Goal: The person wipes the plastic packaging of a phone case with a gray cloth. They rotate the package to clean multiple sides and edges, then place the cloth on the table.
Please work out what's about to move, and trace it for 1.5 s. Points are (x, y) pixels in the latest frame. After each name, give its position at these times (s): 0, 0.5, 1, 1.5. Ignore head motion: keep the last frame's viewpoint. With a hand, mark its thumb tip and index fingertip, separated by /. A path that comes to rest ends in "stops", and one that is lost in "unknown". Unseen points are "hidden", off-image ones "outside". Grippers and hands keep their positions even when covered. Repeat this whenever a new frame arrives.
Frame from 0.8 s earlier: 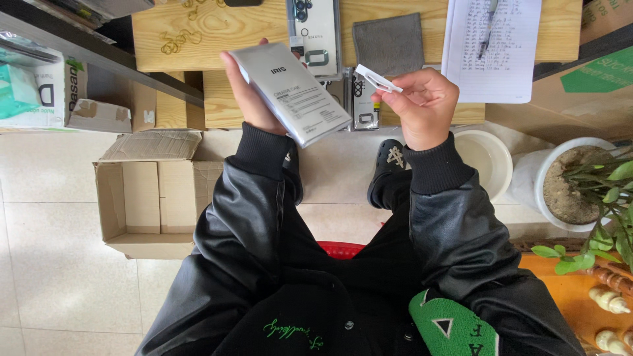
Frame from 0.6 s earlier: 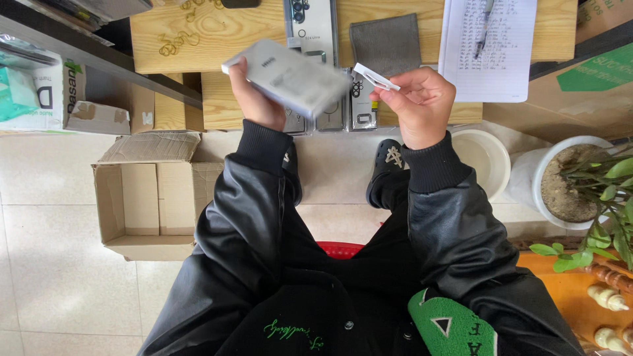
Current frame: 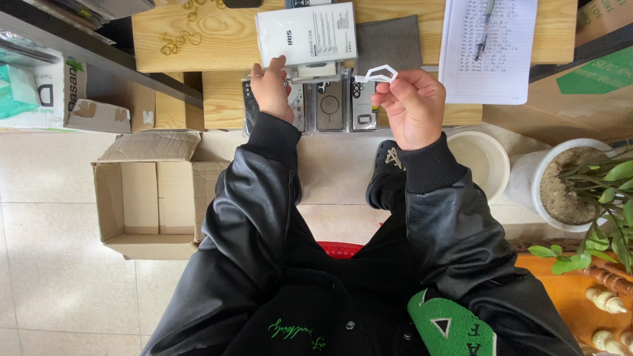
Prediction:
small white plastic hang tab: (377, 75) (352, 112) (350, 112) (347, 119)
left hand: (281, 65)/(254, 70) (351, 100)/(357, 100) (349, 113)/(353, 106) (347, 118)/(348, 114)
right hand: (392, 87)/(394, 85) (365, 102)/(369, 109) (413, 68)/(413, 68) (404, 65)/(415, 65)

